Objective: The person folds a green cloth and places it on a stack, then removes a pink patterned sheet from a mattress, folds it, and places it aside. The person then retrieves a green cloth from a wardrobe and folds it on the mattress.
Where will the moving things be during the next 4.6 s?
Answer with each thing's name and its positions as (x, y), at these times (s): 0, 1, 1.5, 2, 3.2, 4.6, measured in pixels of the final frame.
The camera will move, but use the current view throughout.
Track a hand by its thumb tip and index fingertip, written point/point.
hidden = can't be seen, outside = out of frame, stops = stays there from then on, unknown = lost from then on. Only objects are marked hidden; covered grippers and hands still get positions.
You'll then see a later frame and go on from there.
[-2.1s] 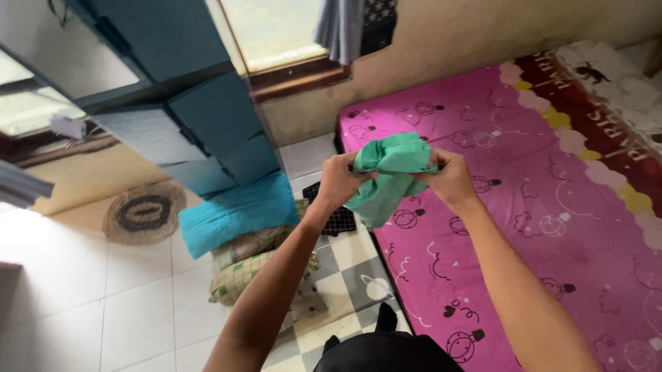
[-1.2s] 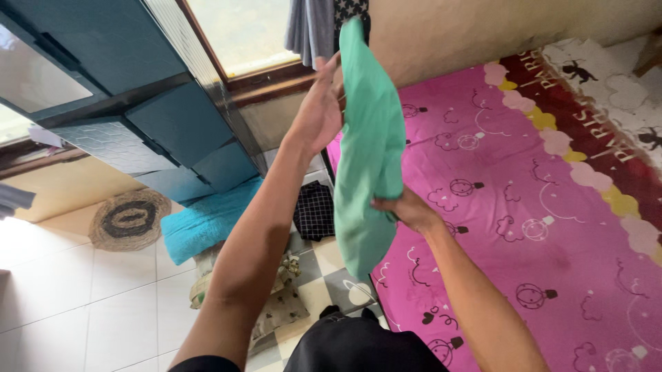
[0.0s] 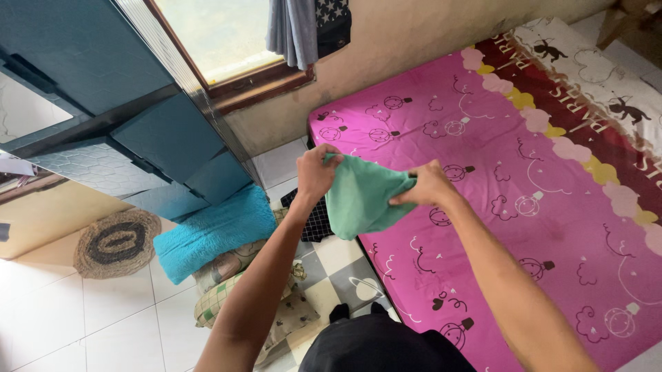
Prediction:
green cloth: (364, 194) (360, 196) (384, 195) (374, 184) (321, 198) (306, 207)
left hand: (342, 155)/(339, 150) (343, 169)/(382, 184) (342, 151)/(371, 175) (355, 184)/(351, 162) (296, 196)/(310, 197) (293, 211)/(273, 202)
right hand: (392, 203)/(403, 178) (420, 193)/(419, 160) (421, 181)/(454, 140) (408, 195)/(408, 184) (339, 188)/(332, 194) (335, 200)/(349, 184)

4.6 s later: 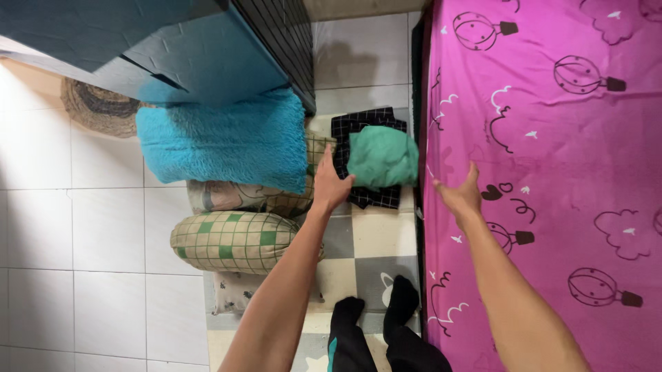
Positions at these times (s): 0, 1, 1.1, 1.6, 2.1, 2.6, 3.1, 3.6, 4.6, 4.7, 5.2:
pink patterned bed sheet: (559, 145) (559, 145) (559, 145) (559, 145) (559, 145) (559, 145) (559, 145) (559, 145) (543, 135) (543, 137) (539, 142)
left hand: (354, 176)/(325, 144) outside outside outside outside outside (468, 39)/(448, 48) outside (438, 45)/(417, 47) (438, 43)/(421, 47) (437, 34)/(429, 42)
right hand: (434, 185)/(473, 163) outside outside outside outside outside outside (612, 46)/(607, 49) (432, 84)/(441, 89) (434, 79)/(438, 85) (445, 76)/(444, 84)

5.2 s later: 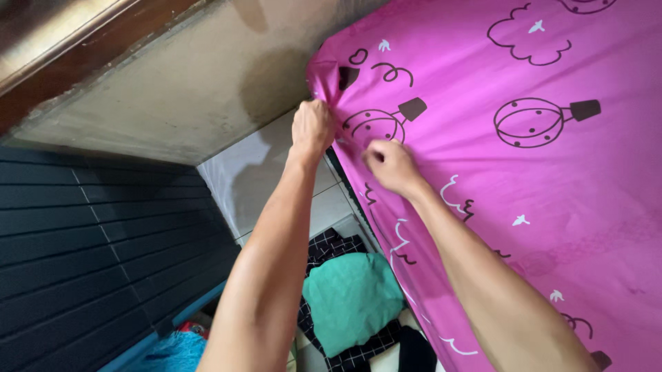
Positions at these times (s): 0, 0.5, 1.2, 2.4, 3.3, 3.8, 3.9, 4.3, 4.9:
pink patterned bed sheet: (528, 165) (555, 173) (659, 305) outside outside outside outside outside outside
left hand: (329, 106)/(326, 117) (338, 99)/(337, 112) (416, 234)/(408, 227) outside outside outside outside outside outside
right hand: (364, 153)/(369, 160) (386, 142)/(388, 154) (486, 312)/(494, 305) outside outside outside outside outside outside

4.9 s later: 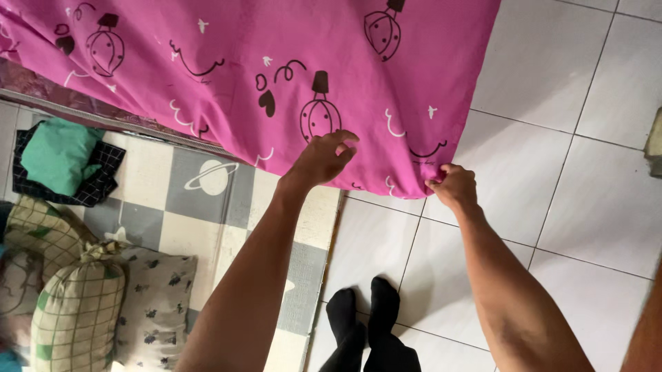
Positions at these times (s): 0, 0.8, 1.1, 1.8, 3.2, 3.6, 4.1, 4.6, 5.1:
pink patterned bed sheet: (279, 62) outside stops
left hand: (354, 149)/(356, 144) (365, 137)/(369, 121) (477, 40)/(460, 16) unknown
right hand: (428, 182)/(440, 172) (509, 121)/(508, 101) outside unknown

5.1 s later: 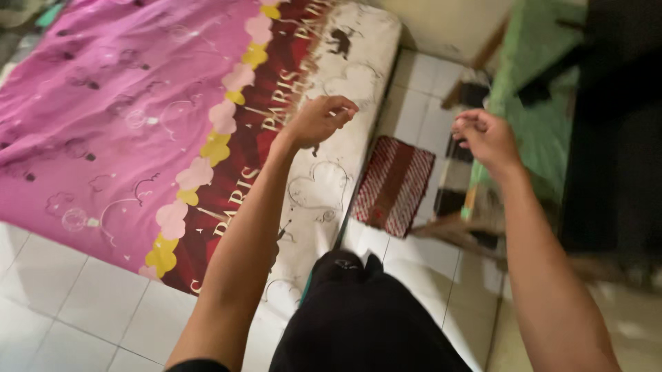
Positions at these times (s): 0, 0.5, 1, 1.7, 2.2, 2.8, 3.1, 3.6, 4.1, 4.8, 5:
pink patterned bed sheet: (150, 114) (150, 114) (150, 114) (150, 114) (260, 36) (269, 31) (261, 39) (248, 42) (265, 16) (252, 48) (246, 54)
left hand: (351, 113)/(353, 111) (352, 17)/(352, 18) outside (355, 1)/(354, 5) (354, 21)/(356, 23) (356, 25)/(356, 28) (354, 26)/(354, 28) (353, 24)/(351, 24) (362, 9)/(357, 10) (354, 19)/(351, 24) (349, 21)/(346, 26)
right hand: (460, 121)/(455, 119) outside outside outside (398, 50)/(398, 42) (390, 44)/(397, 35) (385, 44)/(383, 42) (365, 48)/(361, 48) outside (367, 38)/(367, 43) (357, 50)/(361, 55)

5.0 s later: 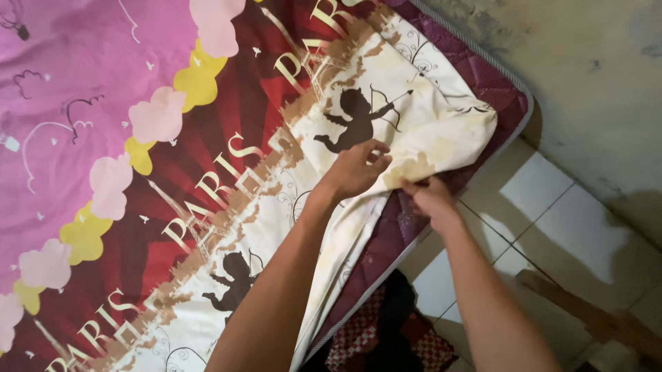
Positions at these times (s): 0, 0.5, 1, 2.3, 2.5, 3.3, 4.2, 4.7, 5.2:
pink patterned bed sheet: (165, 165) (152, 157) (152, 132) (153, 168) (148, 161) (178, 164) (150, 137) outside outside
left hand: (390, 158)/(385, 150) (360, 161)/(359, 154) (358, 205)/(339, 189) (284, 217)/(281, 216) (274, 224)/(272, 220) (223, 296)/(221, 290) (165, 337)/(171, 323) outside outside
right hand: (401, 180)/(410, 179) (371, 200)/(386, 199) (364, 159)/(360, 155) (322, 155)/(353, 137) (298, 210)/(269, 181) (335, 208)/(317, 204) (341, 246)/(325, 220) (107, 243)/(111, 213) outside

